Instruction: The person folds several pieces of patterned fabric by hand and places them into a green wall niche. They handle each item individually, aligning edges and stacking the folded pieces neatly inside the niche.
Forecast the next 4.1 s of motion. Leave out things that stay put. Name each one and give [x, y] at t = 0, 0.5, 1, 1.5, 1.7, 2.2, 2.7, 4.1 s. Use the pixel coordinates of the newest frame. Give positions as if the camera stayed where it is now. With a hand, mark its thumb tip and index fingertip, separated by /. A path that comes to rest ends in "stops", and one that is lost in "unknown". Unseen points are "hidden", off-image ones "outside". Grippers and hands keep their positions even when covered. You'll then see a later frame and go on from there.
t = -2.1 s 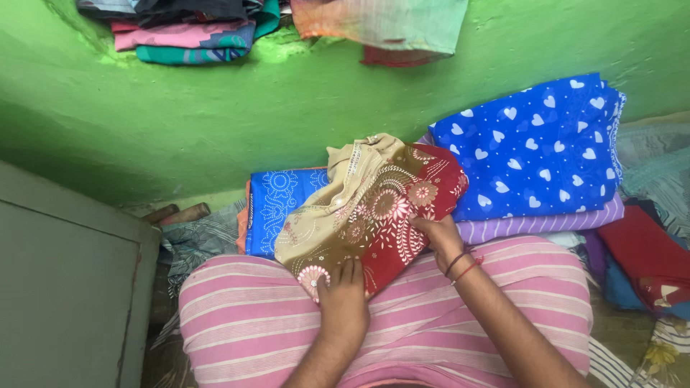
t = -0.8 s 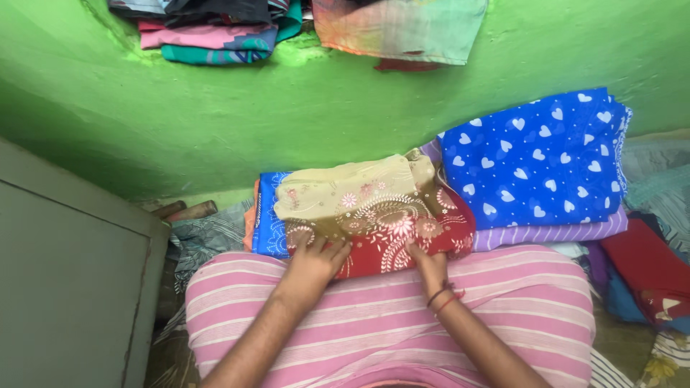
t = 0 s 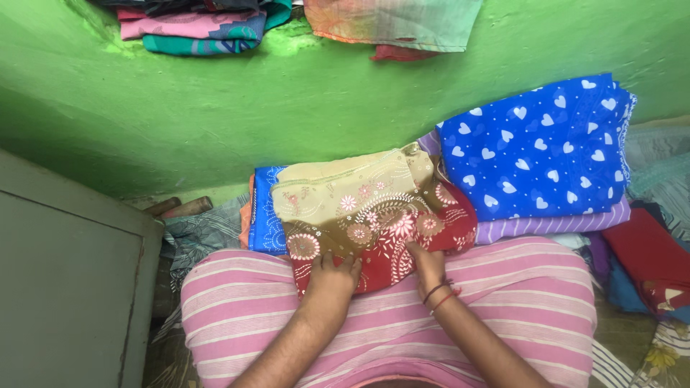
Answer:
red, brown and cream floral fabric: [372, 216] [415, 204] [463, 141] [350, 211] [371, 200] [400, 216] stops
left hand: [336, 292]/[355, 257] [340, 275]/[375, 237] [414, 263]/[435, 225] [348, 273]/[346, 236] [409, 268]/[392, 224] [354, 231]/[354, 215] [347, 227]/[356, 228] [375, 203]/[372, 200]
right hand: [409, 242]/[413, 234] [445, 201]/[459, 173] [463, 126]/[459, 103] [352, 180]/[347, 166] [395, 169]/[385, 169] [436, 193]/[436, 194] [433, 200]/[433, 191] [423, 205]/[429, 191]

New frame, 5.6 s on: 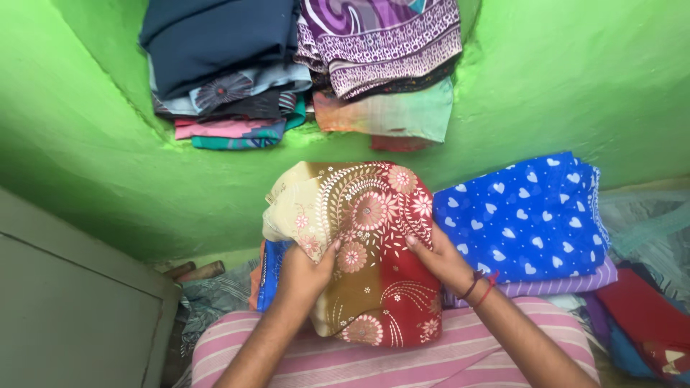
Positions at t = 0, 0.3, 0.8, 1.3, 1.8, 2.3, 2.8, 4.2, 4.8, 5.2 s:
red, brown and cream floral fabric: [364, 248] [354, 232] [329, 147] outside [258, 20] [248, 7] [256, 3] outside outside outside
left hand: [336, 244]/[333, 230] [319, 236]/[317, 218] [268, 149]/[255, 111] outside outside outside outside outside outside outside
right hand: [409, 239]/[405, 214] [413, 222]/[408, 193] [410, 140]/[408, 102] outside outside outside outside outside outside outside

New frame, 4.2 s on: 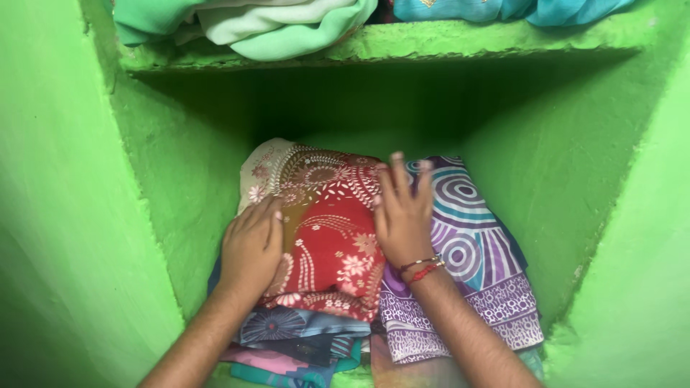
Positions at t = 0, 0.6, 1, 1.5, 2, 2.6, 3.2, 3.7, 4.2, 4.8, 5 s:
red, brown and cream floral fabric: [315, 226] [318, 228] [312, 228] [302, 228] [295, 214] [295, 214] [295, 214] hidden hidden hidden hidden
left hand: [276, 216]/[278, 197] [261, 219]/[264, 198] [253, 230]/[256, 207] [245, 228]/[246, 203] [246, 280]/[240, 242] [248, 349]/[244, 308] outside outside outside outside outside
right hand: [379, 199]/[383, 174] [368, 210]/[370, 186] [366, 209]/[371, 184] [395, 236]/[397, 208] [431, 311]/[436, 271] outside/[476, 363] outside outside outside outside outside

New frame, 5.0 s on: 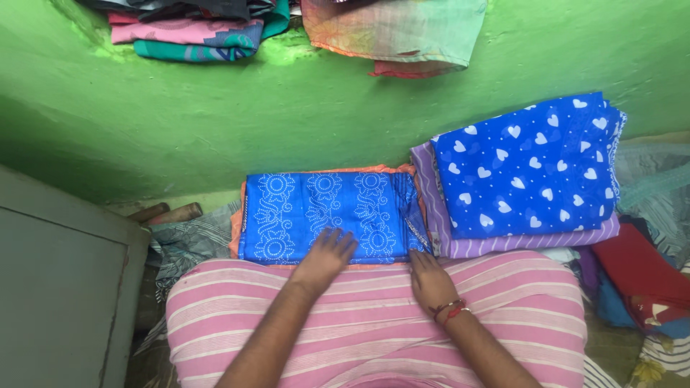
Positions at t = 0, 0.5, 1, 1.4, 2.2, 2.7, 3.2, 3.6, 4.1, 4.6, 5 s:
shiny blue fabric with white dotted motifs: [332, 216] [332, 216] [332, 216] [327, 212] [322, 208] [327, 207] [339, 203] [355, 209] [391, 213] [499, 190] [501, 206]
left hand: [331, 261]/[354, 240] [337, 257]/[356, 231] [347, 251]/[345, 228] [347, 253]/[354, 227] [337, 255]/[351, 231] [339, 257]/[355, 228] [316, 255]/[311, 221] [310, 259]/[319, 224] [342, 260]/[345, 221] [470, 291]/[456, 247] [430, 202]/[421, 173]
right hand: [413, 269]/[412, 251] [409, 270]/[404, 259] [357, 265]/[351, 258] [367, 250]/[368, 244] [357, 234]/[350, 244] [369, 224]/[358, 233] [379, 214]/[378, 216] [385, 215]/[385, 214] [421, 180]/[416, 181] [516, 180]/[506, 163] [523, 205]/[526, 192]

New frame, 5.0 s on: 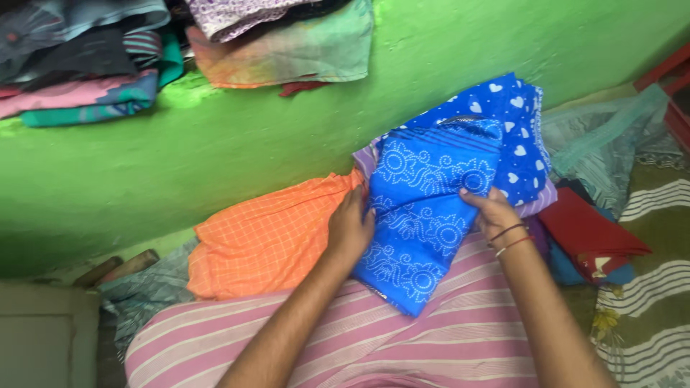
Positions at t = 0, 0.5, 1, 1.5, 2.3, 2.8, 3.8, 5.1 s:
shiny blue fabric with white dotted motifs: [424, 210] [428, 210] [432, 207] [425, 216] [425, 214] [424, 212] [418, 172] outside
left hand: [373, 210]/[360, 183] [399, 182]/[395, 179] [399, 184]/[390, 182] [397, 199]/[402, 198] [387, 217]/[397, 192] [388, 209]/[395, 186] [357, 193]/[371, 164] [121, 21]/outside
right hand: [462, 193]/[463, 180] [461, 196]/[461, 186] [462, 193]/[461, 182] [463, 197]/[460, 191] [497, 206]/[479, 188] [456, 214]/[443, 204] [465, 180]/[450, 173] outside

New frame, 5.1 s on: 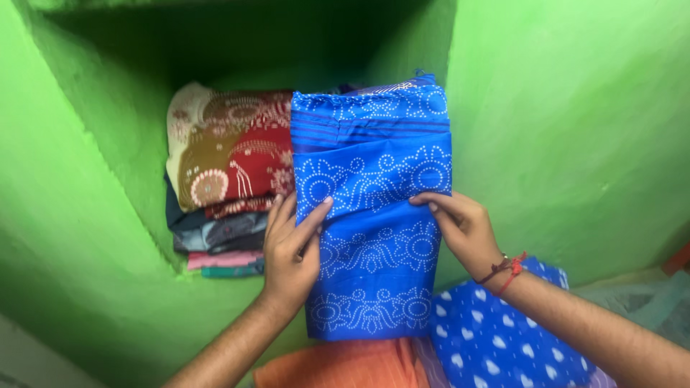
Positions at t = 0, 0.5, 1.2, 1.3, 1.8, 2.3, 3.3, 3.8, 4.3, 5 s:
shiny blue fabric with white dotted motifs: [372, 210] [352, 143] [350, 148] [361, 152] [349, 156] [347, 157] [348, 144] [347, 135] [340, 137] [334, 131]
left hand: [314, 227]/[332, 199] [298, 128]/[320, 105] [308, 133]/[313, 110] [316, 130]/[315, 104] [298, 125]/[281, 128] [297, 126]/[281, 130] [295, 130]/[283, 131] [291, 134]/[285, 132] [287, 134]/[282, 125] [294, 135]/[288, 109]
right hand: [432, 205]/[417, 198] [410, 134]/[400, 126] [383, 91]/[370, 86] [386, 105]/[378, 105] [343, 177]/[344, 155] [351, 221]/[339, 188] [356, 169]/[337, 139] [360, 163]/[341, 133] [354, 198]/[333, 157] [363, 170]/[334, 147]

